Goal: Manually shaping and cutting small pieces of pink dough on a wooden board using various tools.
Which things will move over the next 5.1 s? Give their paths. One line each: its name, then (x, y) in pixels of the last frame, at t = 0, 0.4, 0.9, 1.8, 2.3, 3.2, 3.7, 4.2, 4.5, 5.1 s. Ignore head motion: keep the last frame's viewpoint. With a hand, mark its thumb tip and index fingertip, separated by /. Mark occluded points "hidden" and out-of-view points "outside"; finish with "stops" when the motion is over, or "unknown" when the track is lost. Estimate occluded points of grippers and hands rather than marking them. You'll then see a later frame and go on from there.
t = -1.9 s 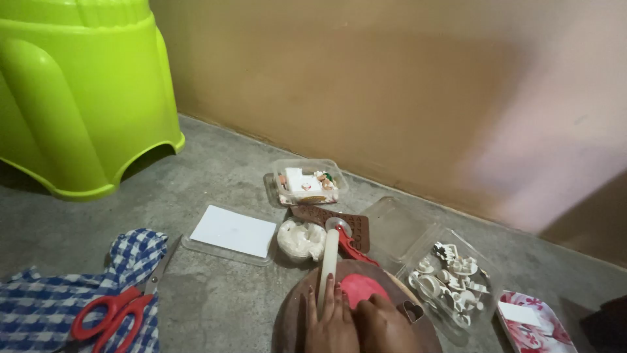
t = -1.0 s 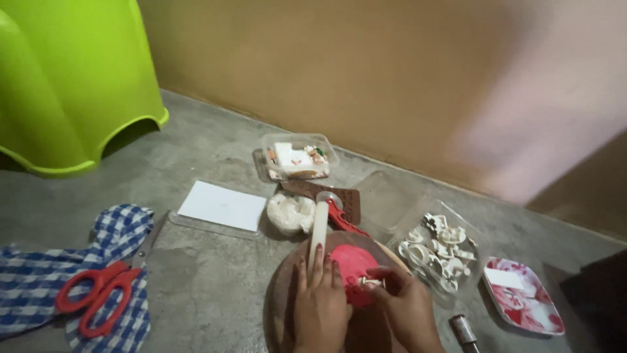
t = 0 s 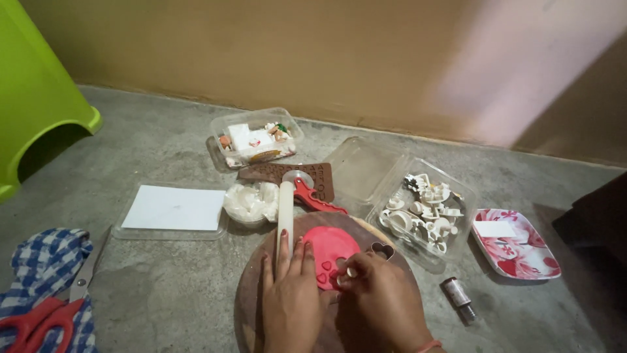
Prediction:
small white plunger cutter: (346, 276) (357, 275) (371, 274) (351, 276) (348, 278) (382, 254) (331, 263) (326, 271) (326, 269) (330, 255)
left hand: (339, 292)/(307, 237) (334, 291)/(308, 237) (336, 289)/(312, 238) (337, 285)/(309, 236) (336, 286)/(309, 239) (330, 283)/(311, 237) (317, 277)/(308, 242) (309, 270)/(308, 246) stops
right hand: (345, 281)/(344, 269) (350, 286)/(343, 269) (370, 279)/(369, 269) (354, 278)/(353, 257) (355, 279)/(350, 267) (386, 257)/(384, 244) (336, 269)/(335, 252) (341, 277)/(330, 263) (329, 273)/(328, 258) (335, 260)/(338, 245)

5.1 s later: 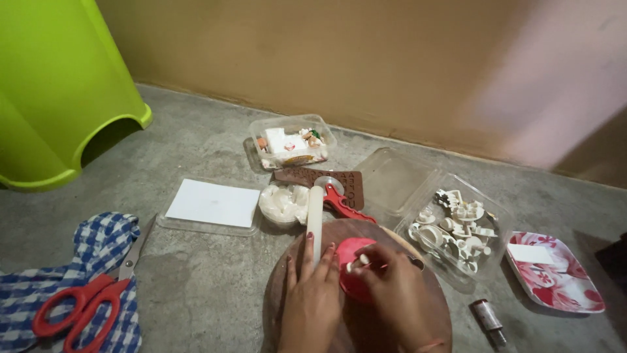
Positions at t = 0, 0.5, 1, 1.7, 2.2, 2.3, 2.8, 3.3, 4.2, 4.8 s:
small white plunger cutter: (357, 264) (370, 250) (382, 236) (364, 249) (350, 258) (348, 260) (361, 245) (347, 248) (361, 255) (361, 259)
left hand: (337, 272)/(333, 252) (334, 275)/(333, 256) (334, 273)/(332, 251) (331, 286)/(333, 248) (333, 286)/(333, 256) (334, 283)/(332, 253) (338, 269)/(330, 246) (344, 284)/(333, 252) (352, 295)/(333, 248) (350, 306)/(334, 247)
right hand: (361, 269)/(365, 255) (356, 274)/(347, 261) (381, 241)/(382, 233) (354, 264)/(348, 255) (344, 264)/(345, 255) (348, 262)/(349, 250) (358, 247)/(364, 241) (355, 250)/(355, 242) (368, 258)/(362, 252) (366, 270)/(356, 256)

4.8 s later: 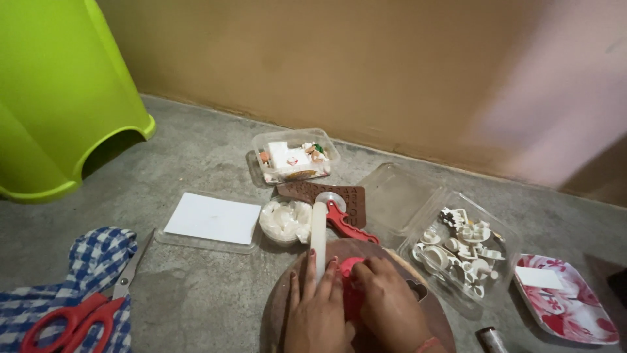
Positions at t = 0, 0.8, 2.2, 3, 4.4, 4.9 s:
small white plunger cutter: (363, 280) (363, 285) (385, 258) (368, 279) (370, 267) (363, 270)
left hand: (351, 328)/(335, 266) (345, 312)/(338, 267) (358, 321)/(339, 263) (358, 327)/(338, 268) (362, 320)/(339, 267) (360, 326)/(339, 268)
right hand: (368, 292)/(357, 276) (367, 291)/(361, 277) (384, 260)/(385, 251) (375, 283)/(372, 276) (374, 268)/(370, 262) (372, 273)/(363, 268)

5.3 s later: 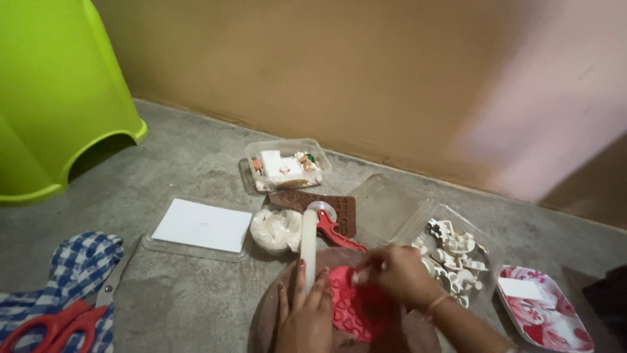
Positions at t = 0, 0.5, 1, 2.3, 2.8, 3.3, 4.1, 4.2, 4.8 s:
small white plunger cutter: (361, 277) (349, 270) (396, 256) (557, 219) (548, 249) (495, 261) (558, 191) (568, 180) (497, 201)
left hand: (350, 335)/(328, 278) (352, 339)/(328, 286) (333, 307)/(330, 282) (337, 308)/(321, 279) (330, 294)/(321, 268) (345, 202)/(339, 193) (562, 130)/(517, 156) (570, 138)/(542, 163) (499, 193)/(492, 187)
right hand: (359, 279)/(361, 270) (359, 272)/(351, 268) (397, 255)/(400, 256) (576, 236)/(561, 229) (533, 247)/(527, 233) (516, 252)/(490, 236) (588, 164)/(552, 175) (614, 148)/(557, 164) (606, 189)/(543, 186)

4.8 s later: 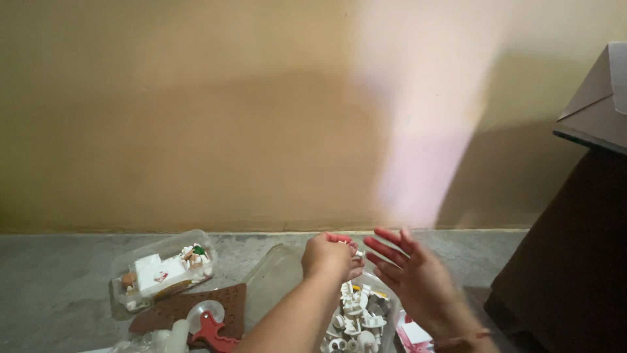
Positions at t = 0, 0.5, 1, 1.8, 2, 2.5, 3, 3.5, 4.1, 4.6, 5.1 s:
white plunger cutter with wider head: hidden hidden hidden hidden (348, 309) (319, 302) (222, 352) (280, 349) outside outside outside
left hand: (353, 245)/(348, 240) (335, 268)/(341, 262) (329, 274)/(333, 273) (333, 285)/(333, 278) (337, 285)/(330, 277) (308, 300)/(300, 289) (236, 327)/(238, 328) outside outside outside outside
right hand: (407, 231)/(375, 235) (325, 336)/(324, 315) (363, 339)/(360, 316) (345, 350)/(339, 328) (349, 324)/(349, 316) (336, 289)/(331, 290) outside/(226, 321) (287, 343)/(292, 335) outside outside outside

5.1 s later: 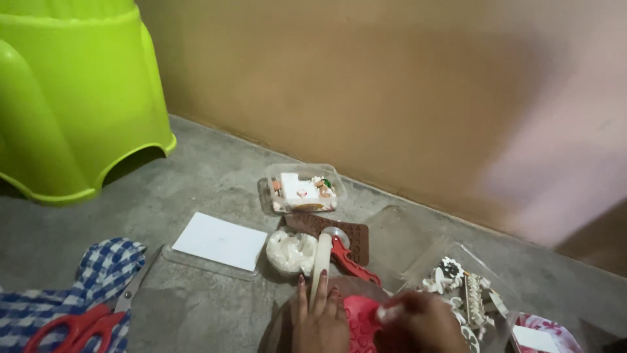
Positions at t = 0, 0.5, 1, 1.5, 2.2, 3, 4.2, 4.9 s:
white plunger cutter with wider head: (388, 314) (400, 327) (399, 330) (405, 320) (414, 308) (385, 310) (377, 299) (367, 301)
left hand: (343, 305)/(334, 294) (344, 309)/(336, 298) (350, 305)/(345, 302) (349, 311)/(343, 305) (347, 311)/(345, 300) (351, 315)/(347, 304) stops
right hand: (389, 321)/(391, 319) (402, 326)/(405, 319) (397, 329)/(401, 320) (394, 332)/(393, 322) (413, 307)/(412, 301) (386, 309)/(386, 305) (375, 296)/(377, 291) (366, 300)/(369, 299)

